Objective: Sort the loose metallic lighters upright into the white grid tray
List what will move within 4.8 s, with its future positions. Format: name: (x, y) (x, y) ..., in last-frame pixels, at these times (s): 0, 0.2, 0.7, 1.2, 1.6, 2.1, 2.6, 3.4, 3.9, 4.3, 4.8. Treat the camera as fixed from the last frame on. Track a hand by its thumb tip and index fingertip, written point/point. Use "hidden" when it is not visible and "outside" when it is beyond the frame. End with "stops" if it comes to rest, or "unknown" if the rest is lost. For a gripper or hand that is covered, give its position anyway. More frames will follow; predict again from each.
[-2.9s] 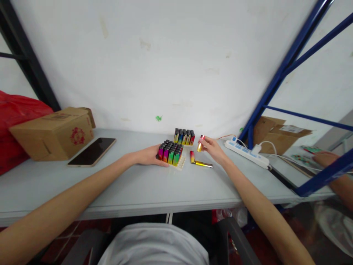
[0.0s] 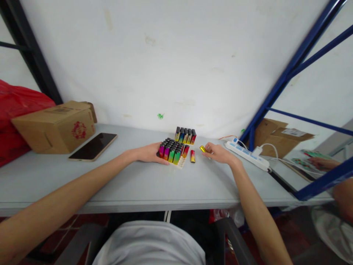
gold metallic lighter: (205, 150) (205, 144) (200, 145) (204, 145) (197, 152) (186, 154) stops
red and gold metallic lighter: (193, 156) (193, 156) (193, 156) (193, 156) (193, 156) (193, 156) (193, 156) (198, 151) (198, 146) stops
right hand: (203, 155)/(204, 153) (203, 143)/(203, 144) (199, 138)/(197, 146) (197, 141)/(204, 151) (192, 144)/(195, 151) (186, 149)/(192, 156) (184, 153)/(189, 157) (197, 153)/(195, 148) (195, 137)/(197, 150) (194, 142)/(199, 153) (194, 141)/(193, 147)

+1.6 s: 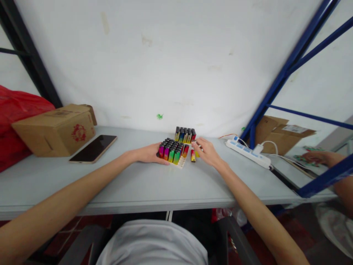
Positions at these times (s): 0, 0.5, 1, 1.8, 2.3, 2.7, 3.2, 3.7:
gold metallic lighter: (197, 151) (186, 154) (185, 154) (185, 152) (185, 152) (185, 152) (185, 152) hidden
red and gold metallic lighter: (193, 156) (193, 156) (193, 156) (198, 150) (197, 145) (197, 148) (195, 146) (184, 156)
right hand: (192, 143)/(195, 150) (186, 149)/(192, 155) (184, 152)/(189, 156) (197, 153)/(195, 148) (195, 137)/(197, 149) (194, 142)/(199, 152) (194, 141)/(193, 147) (185, 151)/(191, 153)

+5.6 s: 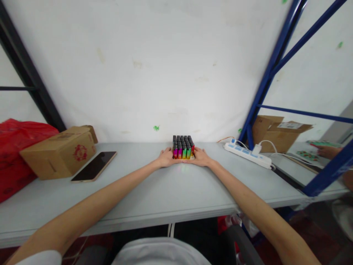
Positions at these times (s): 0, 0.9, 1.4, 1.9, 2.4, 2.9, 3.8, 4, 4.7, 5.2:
white grid tray for purple and green lighters: (183, 153) (174, 160) (174, 163) (175, 163) (175, 163) (175, 163) (150, 154) (145, 153) stops
white grid tray for blue and gold lighters: (183, 139) (183, 139) (174, 146) (174, 146) (174, 145) (174, 147) (197, 154) (198, 153) (191, 152) (188, 153)
bunch of blue, red and gold lighters: (183, 138) (183, 138) (172, 144) (173, 144) (173, 145) (173, 147) (198, 151) (199, 149) (194, 148) (193, 150)
bunch of purple and green lighters: (182, 150) (174, 156) (175, 159) (175, 159) (175, 159) (175, 159) (150, 151) (145, 149) stops
left hand: (184, 161)/(180, 153) (170, 162)/(170, 153) (169, 140)/(172, 144) unknown
right hand: (183, 162)/(186, 151) (190, 145)/(184, 144) (182, 136)/(178, 141) (184, 141)/(180, 145) (185, 143)/(183, 143) (165, 142)/(171, 143) (188, 150)/(190, 142) (188, 150)/(189, 142) (183, 139)/(191, 143) (186, 138)/(190, 141)

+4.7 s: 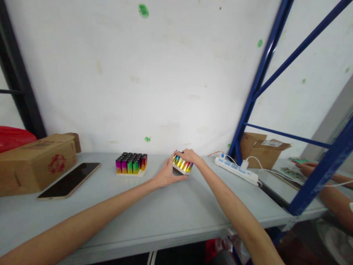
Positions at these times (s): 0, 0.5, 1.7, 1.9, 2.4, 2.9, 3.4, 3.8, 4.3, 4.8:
white grid tray for blue and gold lighters: (181, 166) (179, 167) (172, 169) stops
bunch of blue, red and gold lighters: (183, 163) (183, 163) (180, 171) (181, 169) (182, 169) (183, 170) (184, 171) (183, 170) (184, 173) (189, 171)
left hand: (187, 177)/(176, 152) (183, 175)/(172, 149) (176, 182)/(170, 155) (178, 181)/(174, 156) (178, 181)/(175, 159) (178, 181)/(175, 159) (177, 181)/(174, 159) (177, 181)/(174, 159) (181, 179)/(177, 159) (181, 179)/(177, 160)
right hand: (175, 151)/(182, 156) (177, 151)/(181, 154) (180, 156)/(178, 162) (184, 156)/(181, 160) (188, 157)/(187, 164) (190, 160)/(189, 165) (193, 162)/(191, 166) (188, 162)/(187, 165) (178, 164)/(178, 160) (175, 164)/(172, 162)

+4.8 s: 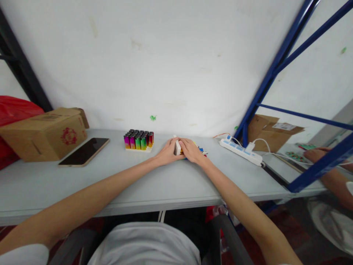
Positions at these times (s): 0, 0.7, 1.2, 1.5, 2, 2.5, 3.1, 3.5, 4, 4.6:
white grid tray for blue and gold lighters: (178, 148) (177, 149) (174, 150) (175, 149) (173, 149) (174, 149) (170, 148) (167, 145) (173, 132) (183, 137)
bunch of blue, red and gold lighters: (193, 150) (198, 152) (193, 153) (194, 155) (197, 154) (199, 154) (200, 154) (197, 154) (194, 154) (191, 154)
left hand: (186, 157)/(182, 139) (186, 159)/(182, 140) (178, 160)/(178, 140) (182, 160)/(179, 140) (181, 160)/(177, 139) (182, 162)/(178, 140) (179, 158)/(174, 138) (175, 152)/(171, 135) (171, 135)/(171, 126) (179, 136)/(178, 129)
right hand: (180, 143)/(176, 141) (180, 144)/(179, 142) (184, 144)/(186, 147) (182, 144)/(182, 142) (179, 148)/(179, 148) (175, 152)/(173, 150) (177, 154)/(173, 151) (183, 144)/(182, 142) unknown

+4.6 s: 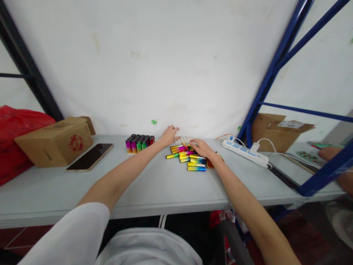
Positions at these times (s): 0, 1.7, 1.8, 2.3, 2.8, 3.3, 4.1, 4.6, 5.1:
white grid tray for purple and green lighters: (140, 145) (163, 152) (164, 152) (170, 149) (168, 148) stops
bunch of blue, red and gold lighters: (192, 156) (200, 157) stops
bunch of purple and green lighters: (140, 143) (165, 147) (166, 148) (178, 151) stops
left hand: (180, 138)/(180, 131) (168, 162)/(158, 140) (170, 161)/(160, 139) (173, 156)/(167, 131) (173, 157)/(169, 135) stops
right hand: (189, 143)/(188, 142) (152, 140)/(163, 140) (154, 140)/(164, 141) (169, 131)/(171, 130) (173, 139)/(174, 141) (185, 140)/(184, 144) (170, 143)/(169, 142) (181, 142)/(180, 144) (186, 144)/(185, 147)

